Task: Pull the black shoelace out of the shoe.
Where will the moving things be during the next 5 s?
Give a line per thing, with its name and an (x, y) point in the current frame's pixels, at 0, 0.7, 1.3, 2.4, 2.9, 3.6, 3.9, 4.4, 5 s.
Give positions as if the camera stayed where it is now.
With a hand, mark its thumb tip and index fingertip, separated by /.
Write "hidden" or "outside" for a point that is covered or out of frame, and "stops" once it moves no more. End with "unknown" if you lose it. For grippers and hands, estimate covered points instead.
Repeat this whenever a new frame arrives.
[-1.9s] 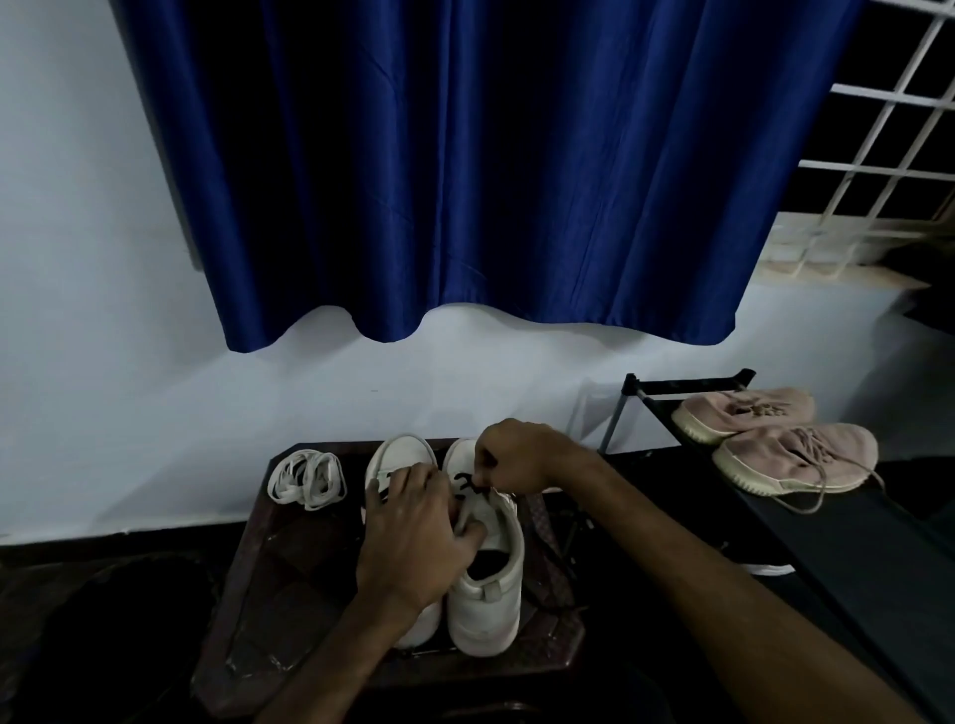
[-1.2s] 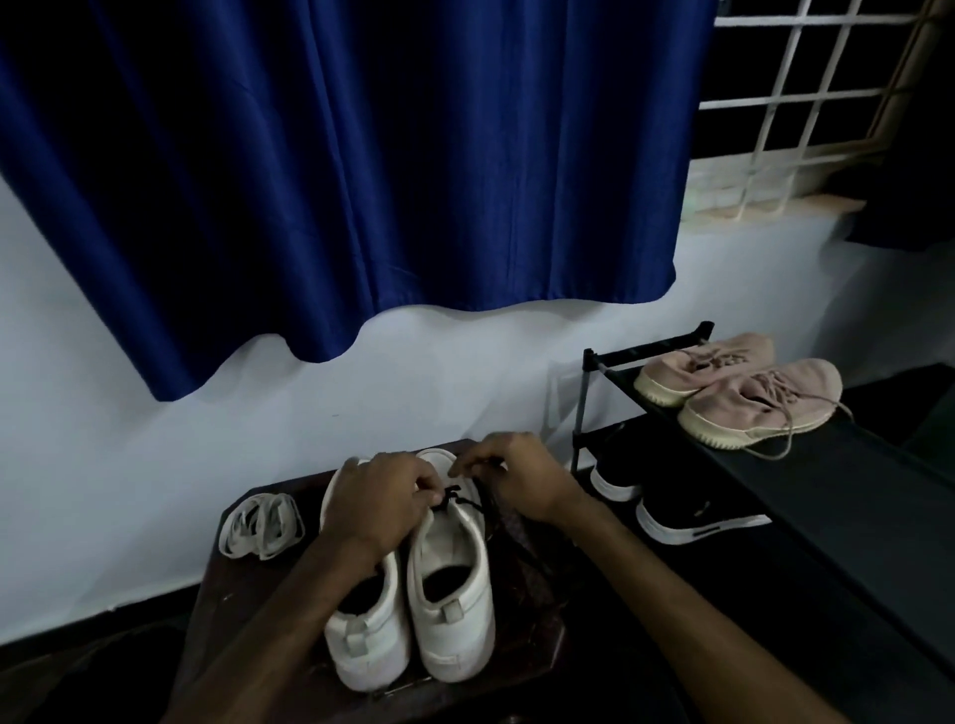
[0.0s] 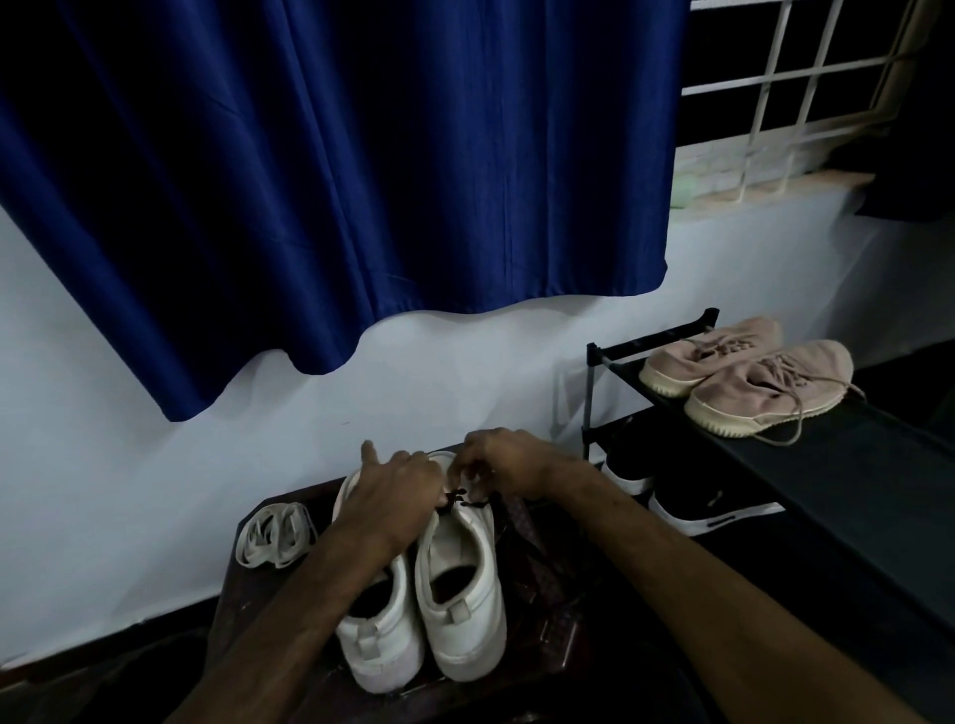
black shoelace: (458, 496) (453, 499) (431, 499) (455, 499) (378, 471) (459, 498) (446, 494) (443, 497) (458, 496)
left hand: (429, 483)/(431, 479) (440, 488)/(434, 489) (430, 465)/(437, 465) (443, 498)/(443, 490) (277, 442)/(300, 427) (441, 478)/(438, 465) (385, 528)/(397, 506) (385, 532)/(398, 510) (446, 486)/(446, 486)

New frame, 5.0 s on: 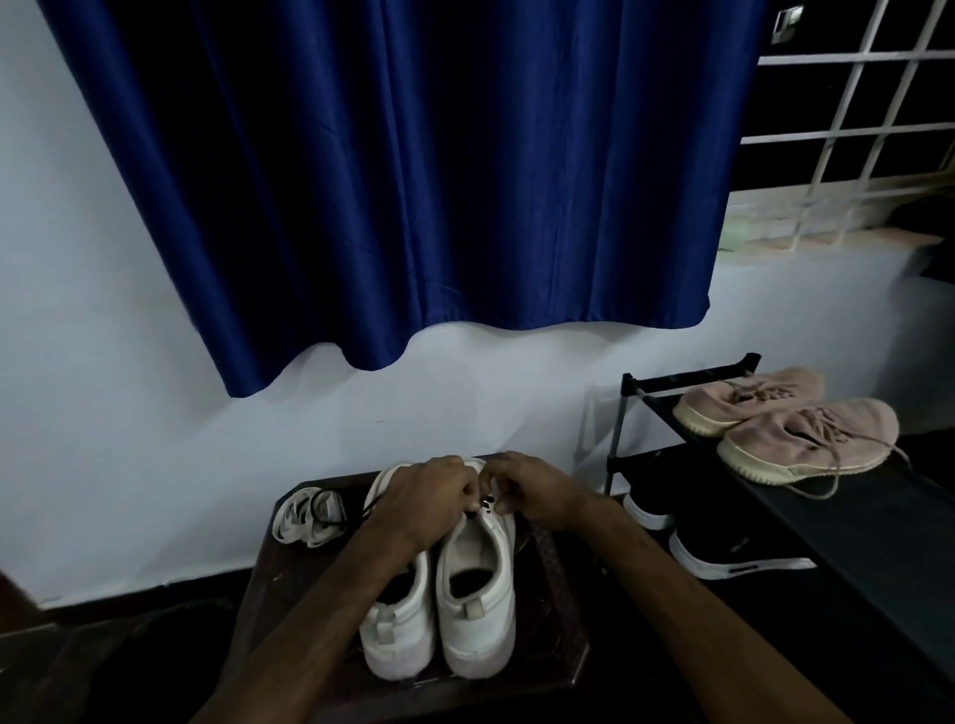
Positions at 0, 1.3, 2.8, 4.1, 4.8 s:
black shoelace: (486, 503) (461, 508) (464, 507) (460, 510) (529, 479)
left hand: (477, 492)/(476, 492) (472, 552)/(468, 497) (478, 544)/(459, 489) stops
right hand: (500, 509)/(484, 491) (473, 505)/(468, 505) (467, 510)/(470, 503) (466, 509)/(472, 503) (532, 455)/(531, 450)

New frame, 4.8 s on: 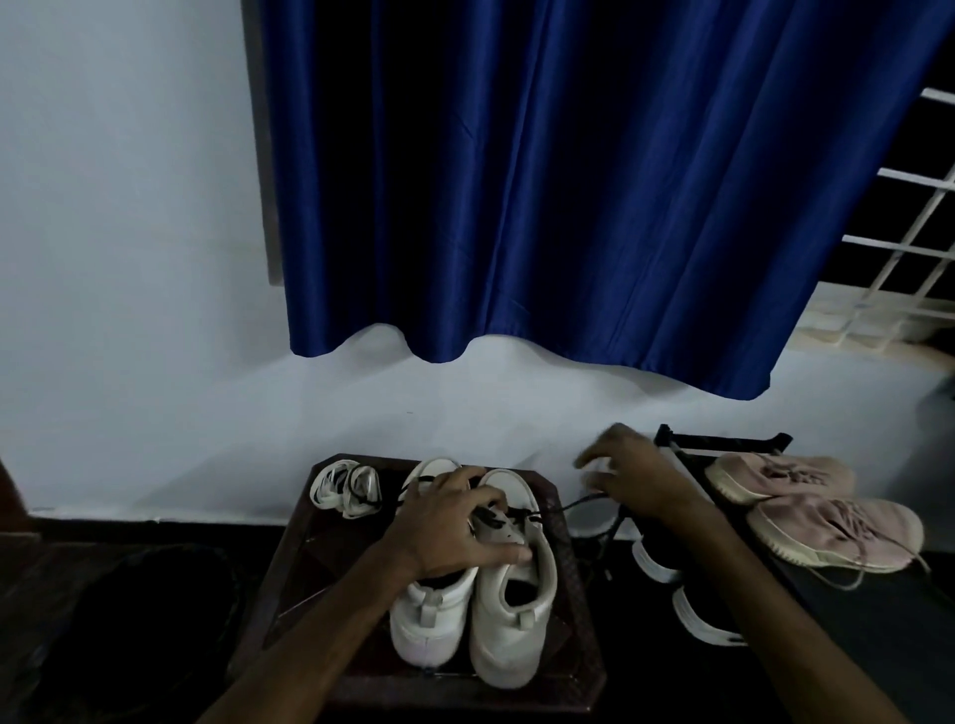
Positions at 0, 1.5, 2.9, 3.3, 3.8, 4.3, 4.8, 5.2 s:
black shoelace: (575, 503) (514, 524) (575, 497) (625, 477) (535, 513) (529, 515) (516, 501) (520, 509)
left hand: (526, 553)/(506, 505) (526, 554)/(507, 502) (526, 551)/(503, 505) (485, 501)/(468, 504) (495, 474)/(497, 479) (516, 498)/(514, 495) (518, 460)/(525, 459) (523, 485)/(523, 485)
right hand: (583, 480)/(580, 475) (517, 521)/(513, 512) (582, 484)/(585, 491) (667, 319)/(649, 329) (564, 505)/(555, 504) (532, 513)/(529, 502) stops

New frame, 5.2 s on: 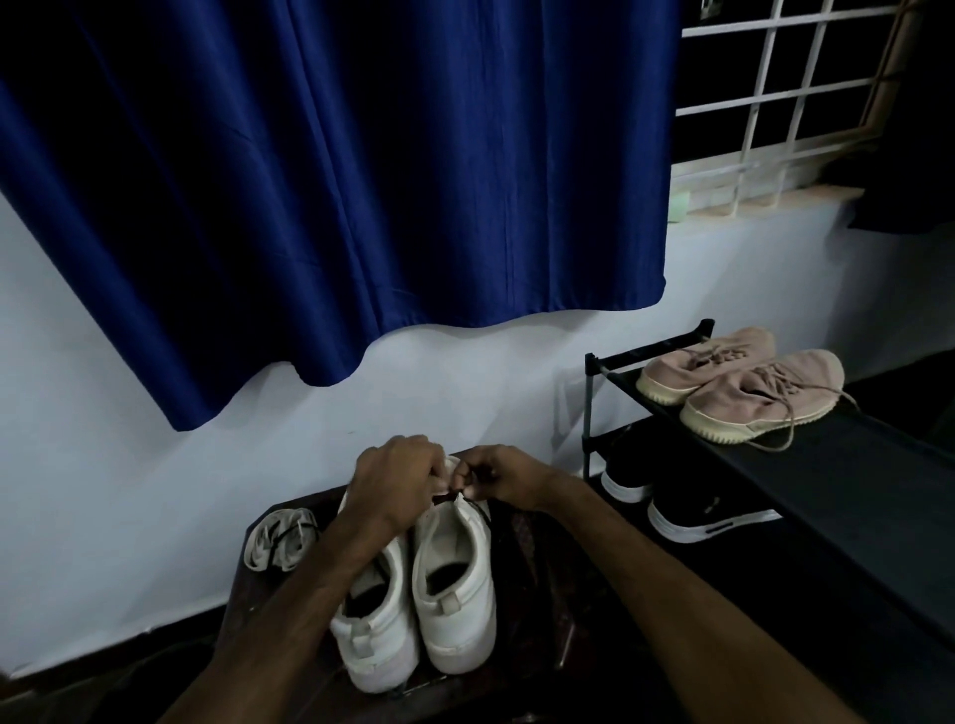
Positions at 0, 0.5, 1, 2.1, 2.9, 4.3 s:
black shoelace: (446, 497) (457, 494) (376, 466) (443, 500) (443, 501) (417, 503)
left hand: (442, 472)/(442, 472) (451, 485)/(456, 479) (294, 433)/(303, 430) (446, 481)/(451, 477) (444, 481)/(453, 477) (444, 533)/(428, 487)
right hand: (468, 497)/(458, 487) (463, 496)/(454, 481) (462, 497)/(454, 489) (461, 498)/(453, 490) (461, 498)/(453, 490) (443, 497)/(430, 499)

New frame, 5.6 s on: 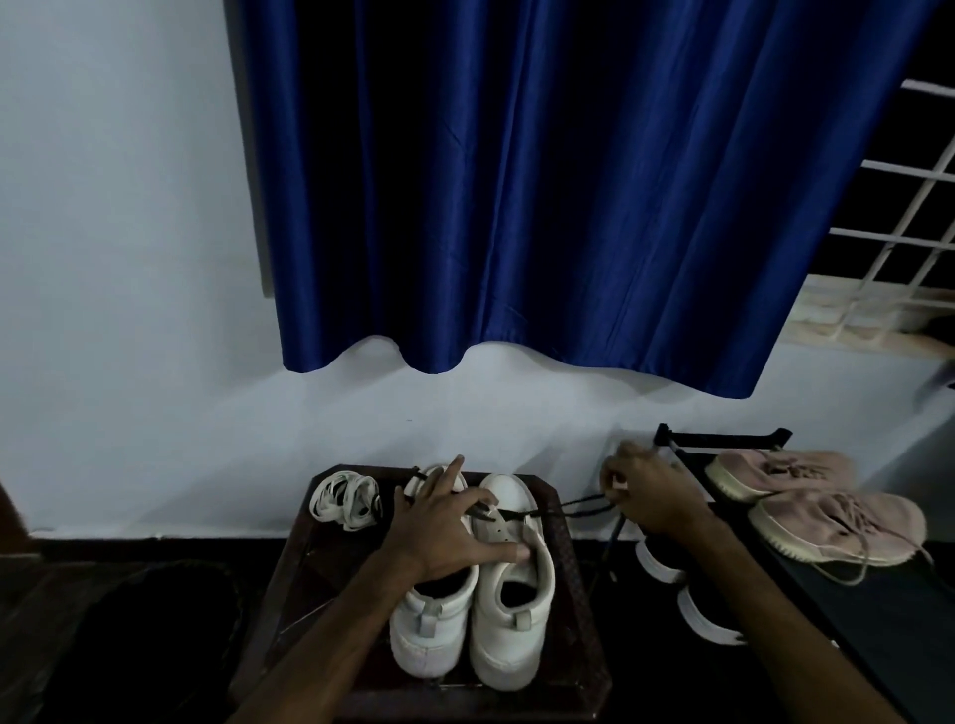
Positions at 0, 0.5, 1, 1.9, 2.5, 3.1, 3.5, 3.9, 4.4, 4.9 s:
black shoelace: (560, 511) (495, 510) (544, 502) (499, 517) (543, 505) (604, 509) (565, 446) (549, 502) (532, 550) (528, 548)
left hand: (523, 558)/(498, 501) (522, 554)/(494, 492) (523, 557)/(499, 502) (525, 553)/(497, 494) (522, 553)/(498, 504) (523, 556)/(497, 506) (524, 555)/(498, 503) (529, 557)/(504, 504) (522, 507)/(518, 507) (522, 507)/(521, 511)
right hand: (613, 488)/(606, 487) (513, 514)/(509, 509) (571, 479)/(568, 476) (516, 515)/(508, 513) (557, 492)/(554, 487) (613, 488)/(607, 481) (620, 276)/(619, 280) (602, 461)/(596, 459) (574, 526)/(571, 533) (536, 518)/(532, 512)

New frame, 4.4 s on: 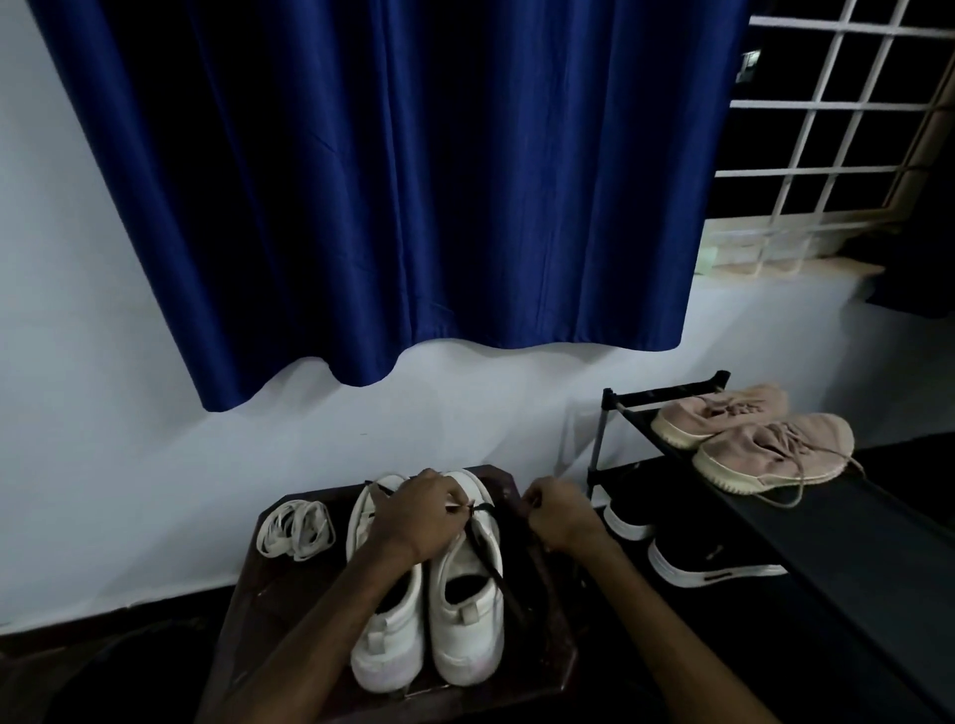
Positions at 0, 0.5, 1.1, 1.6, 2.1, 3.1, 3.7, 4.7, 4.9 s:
black shoelace: (486, 540) (480, 540) (478, 549) (489, 510) (463, 501) (479, 502) (462, 488) (453, 488) (416, 474)
left hand: (467, 501)/(465, 501) (469, 501)/(468, 505) (465, 499)/(467, 503) (452, 499)/(457, 495) (448, 480)/(454, 477) (462, 491)/(469, 489) (436, 461)/(442, 443) (412, 452)/(420, 437) (360, 446)/(368, 427)
right hand: (525, 508)/(525, 515) (484, 508)/(477, 504) (483, 516)/(472, 512) (502, 533)/(494, 528) (488, 509)/(478, 495) (482, 506)/(473, 491) (481, 508)/(474, 501) stops

